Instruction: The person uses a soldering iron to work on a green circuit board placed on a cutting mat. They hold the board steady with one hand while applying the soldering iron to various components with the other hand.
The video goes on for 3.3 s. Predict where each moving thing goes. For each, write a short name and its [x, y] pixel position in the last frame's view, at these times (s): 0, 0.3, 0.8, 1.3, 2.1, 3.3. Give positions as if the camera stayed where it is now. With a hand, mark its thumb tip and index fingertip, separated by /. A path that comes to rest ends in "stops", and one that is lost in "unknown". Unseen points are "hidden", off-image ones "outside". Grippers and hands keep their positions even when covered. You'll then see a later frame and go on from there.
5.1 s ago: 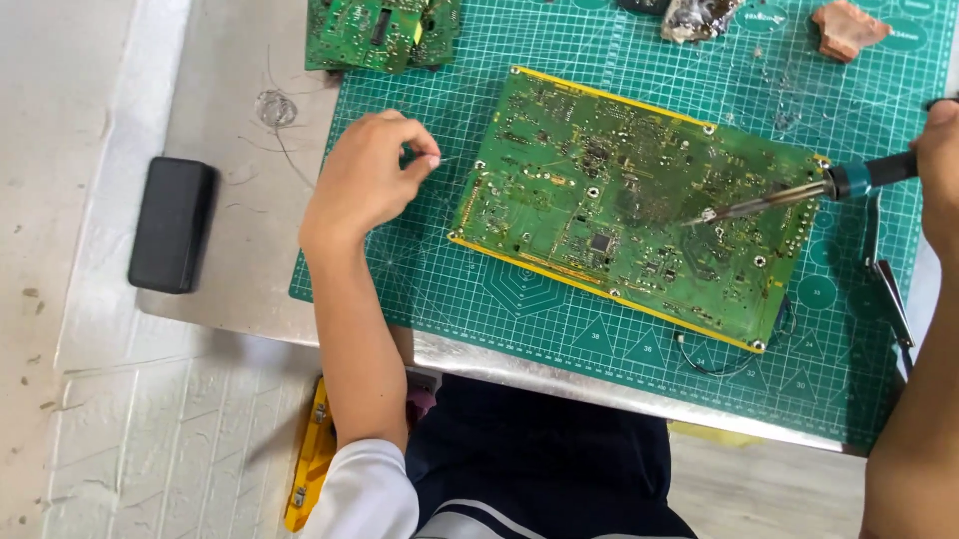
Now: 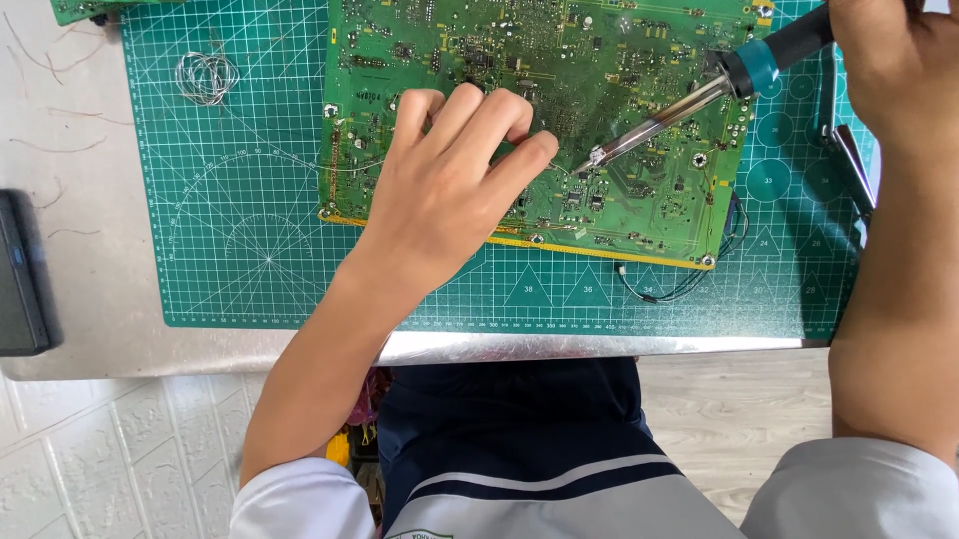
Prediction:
coil of silver solder wire: [207, 78] [206, 79] [205, 79] [205, 79] [301, 28] [168, 70]
left hand: [495, 112]/[526, 150] [497, 111]/[525, 151] [493, 113]/[524, 151] [488, 113]/[524, 153] [267, 38]/[288, 34] [394, 148]/[384, 164]

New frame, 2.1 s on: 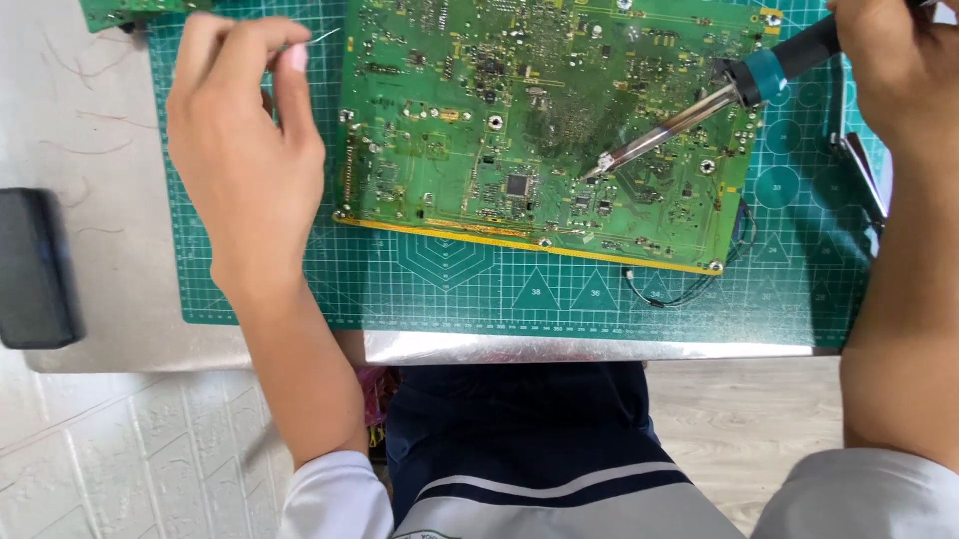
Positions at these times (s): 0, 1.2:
coil of silver solder wire: [319, 39] [193, 79]
left hand: [287, 48]/[306, 45] [405, 154]/[395, 169]

